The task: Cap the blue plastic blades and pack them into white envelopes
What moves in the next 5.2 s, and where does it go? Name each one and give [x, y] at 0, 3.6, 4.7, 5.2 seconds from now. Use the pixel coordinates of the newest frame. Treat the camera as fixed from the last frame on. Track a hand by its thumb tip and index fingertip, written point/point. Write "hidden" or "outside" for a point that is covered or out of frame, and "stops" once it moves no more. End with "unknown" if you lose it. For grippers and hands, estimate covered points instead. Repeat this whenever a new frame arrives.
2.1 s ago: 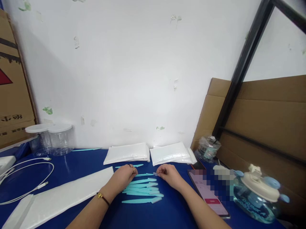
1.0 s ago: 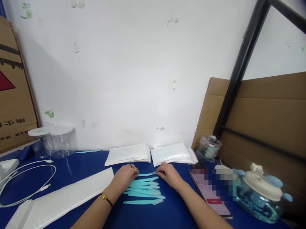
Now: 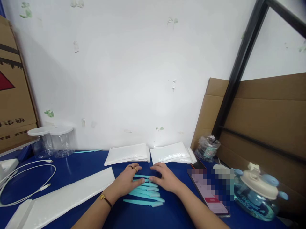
white padded envelope: [66, 198] hidden [161, 186] [163, 183]
bunch of blue plastic blades: [145, 190] hidden [185, 144] hidden

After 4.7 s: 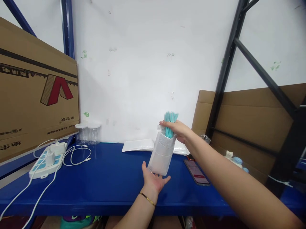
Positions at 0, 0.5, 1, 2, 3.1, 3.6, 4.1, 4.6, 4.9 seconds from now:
white padded envelope: [162, 153] [163, 151] [161, 153] [170, 143] stops
white padded envelope: [138, 145] [138, 145] [138, 145] [138, 145] [138, 153] [139, 156] [148, 149] [145, 147] [142, 147]
left hand: [147, 160]/[154, 163] [152, 162]/[156, 161] [154, 160]/[158, 165] [137, 145]/[140, 150] [132, 141]/[131, 138] [134, 144]/[132, 141] [152, 137]/[147, 132] [146, 137]/[142, 133] [142, 135]/[138, 132]
right hand: [160, 123]/[161, 124] [159, 125]/[161, 127] [170, 150]/[165, 128] [178, 137]/[179, 138] [158, 162]/[155, 154] [153, 176]/[152, 157] [154, 171]/[155, 150] [154, 172]/[155, 152] [153, 168]/[153, 156]

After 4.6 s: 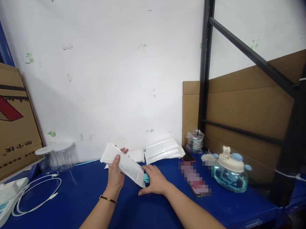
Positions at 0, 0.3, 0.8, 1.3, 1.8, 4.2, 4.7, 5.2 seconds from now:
white padded envelope: [126, 165] [121, 166] [122, 161] [117, 157] [113, 155] [119, 168] [115, 166] [86, 175]
bunch of blue plastic blades: [146, 179] [143, 178] [140, 181] [136, 181] [133, 184] [145, 189] [145, 189] [145, 184]
left hand: [121, 154]/[119, 148] [117, 153]/[113, 148] [125, 147]/[122, 143] [119, 141]/[119, 138] [121, 142]/[116, 134] [107, 159]/[111, 157] [98, 161]/[101, 157] unknown
right hand: [140, 198]/[142, 166] [138, 192]/[139, 173] [137, 189]/[138, 170] [143, 178]/[141, 169] [140, 181]/[140, 176] [141, 176]/[136, 170] [146, 168]/[144, 168] [154, 183]/[149, 170]

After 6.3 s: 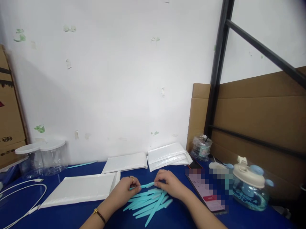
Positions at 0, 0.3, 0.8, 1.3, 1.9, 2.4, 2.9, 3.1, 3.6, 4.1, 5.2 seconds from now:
blue plastic blade: [144, 186] [136, 178] [138, 178] [138, 178] [138, 178] [138, 178] hidden hidden hidden hidden hidden
clear blade cap: [155, 183] [157, 174] [158, 175] [158, 175] [158, 175] [158, 175] hidden hidden hidden hidden hidden
blue plastic blade: hidden hidden [147, 191] [141, 182] hidden hidden hidden hidden hidden hidden hidden
blue plastic blade: [156, 208] [156, 208] [156, 208] [156, 208] [156, 208] [151, 192] [138, 182] hidden hidden hidden hidden
blue plastic blade: hidden hidden hidden hidden hidden hidden [140, 195] [145, 191] [140, 183] hidden hidden
blue plastic blade: hidden hidden hidden hidden hidden hidden [145, 200] [145, 200] [145, 200] [148, 189] hidden
left hand: [140, 188]/[139, 191] [135, 179]/[135, 180] [141, 190]/[139, 192] [141, 190]/[139, 187] [136, 182]/[135, 182] [148, 194]/[147, 196] [138, 187]/[136, 182] [141, 193]/[140, 193] [136, 186]/[136, 184] [139, 191]/[138, 193] [140, 190]/[137, 190]
right hand: [155, 184]/[154, 187] [161, 175]/[160, 178] [159, 192]/[160, 191] unknown

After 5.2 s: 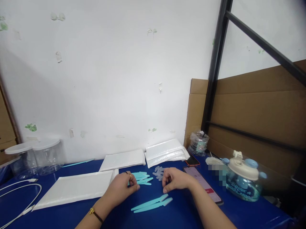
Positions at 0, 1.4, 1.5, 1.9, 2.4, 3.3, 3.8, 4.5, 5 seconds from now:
blue plastic blade: [150, 203] [135, 180] [136, 179] hidden hidden hidden hidden hidden hidden
blue plastic blade: [153, 206] [153, 206] [153, 206] [153, 201] [140, 173] [142, 174] [142, 175] [144, 185] [143, 203]
clear blade cap: [168, 200] [168, 200] [168, 200] [165, 201] [164, 166] [157, 167] [157, 171] [154, 182] [158, 204]
left hand: [137, 187]/[135, 187] [128, 180]/[127, 182] [131, 181]/[129, 180] [145, 203]/[144, 201] [133, 177]/[133, 179] [135, 177]/[134, 182] [135, 176]/[134, 182] [139, 189]/[138, 192] [134, 187]/[136, 182]
right hand: [164, 192]/[164, 187] [160, 174]/[160, 175] [161, 175]/[160, 173] [166, 206]/[166, 200] [163, 168]/[164, 166] [160, 167]/[159, 165] [159, 168]/[159, 170] [154, 187]/[152, 182] [166, 179]/[164, 176]

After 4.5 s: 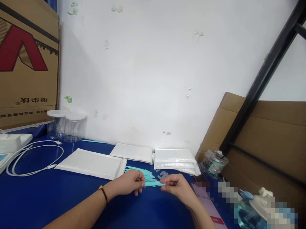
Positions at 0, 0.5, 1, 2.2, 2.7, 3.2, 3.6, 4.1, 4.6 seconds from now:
blue plastic blade: [152, 184] [148, 201] stops
clear blade cap: [162, 184] [162, 208] stops
blue plastic blade: hidden hidden [146, 181] [148, 196] stops
blue plastic blade: hidden hidden hidden [145, 179] [149, 183] [150, 185] [150, 193] [148, 191] [148, 191]
clear blade cap: hidden hidden hidden [164, 183] [164, 185] [163, 189] [160, 196] [162, 194] [162, 194]
clear blade cap: hidden hidden hidden hidden hidden hidden hidden [159, 177] [159, 186]
left hand: [146, 185]/[144, 188] [140, 182]/[143, 177] [137, 174]/[138, 177] [141, 182]/[142, 179] [140, 177]/[140, 182] [142, 180]/[142, 185] [143, 188]/[144, 194] [138, 179]/[138, 180] [137, 181]/[137, 183]
right hand: [162, 190]/[160, 184] [173, 186]/[171, 183] [168, 183]/[167, 185] [169, 185]/[166, 185] [168, 185]/[167, 188] [165, 188]/[163, 191] [163, 196]/[162, 199] [162, 179]/[161, 181] [162, 187]/[163, 190]

